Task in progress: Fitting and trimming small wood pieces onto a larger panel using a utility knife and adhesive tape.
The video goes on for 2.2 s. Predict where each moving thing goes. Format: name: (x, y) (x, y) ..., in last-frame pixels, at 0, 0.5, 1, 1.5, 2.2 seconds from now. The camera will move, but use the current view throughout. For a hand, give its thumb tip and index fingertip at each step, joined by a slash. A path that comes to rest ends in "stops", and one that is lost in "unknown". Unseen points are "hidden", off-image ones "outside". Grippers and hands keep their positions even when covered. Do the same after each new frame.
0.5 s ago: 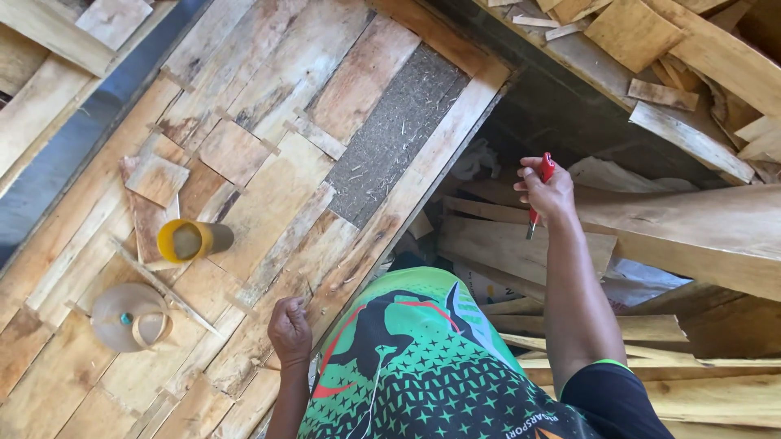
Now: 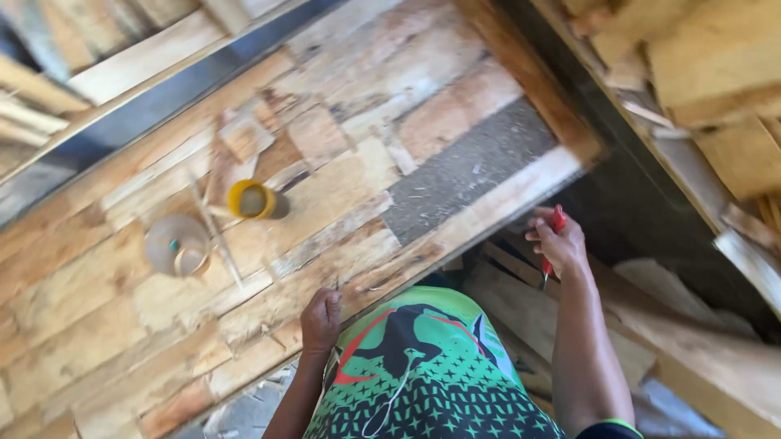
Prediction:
red utility knife: (553, 239) (478, 216) (482, 218) (449, 259) (439, 257)
left hand: (332, 293)/(336, 295) (323, 302)/(330, 301) (303, 305)/(310, 304) (290, 306)/(288, 311) (37, 176)/(42, 178)
right hand: (535, 222)/(533, 213) (464, 218)/(463, 216) (465, 218)/(464, 217) (435, 260)/(440, 254) (427, 261)/(436, 254)

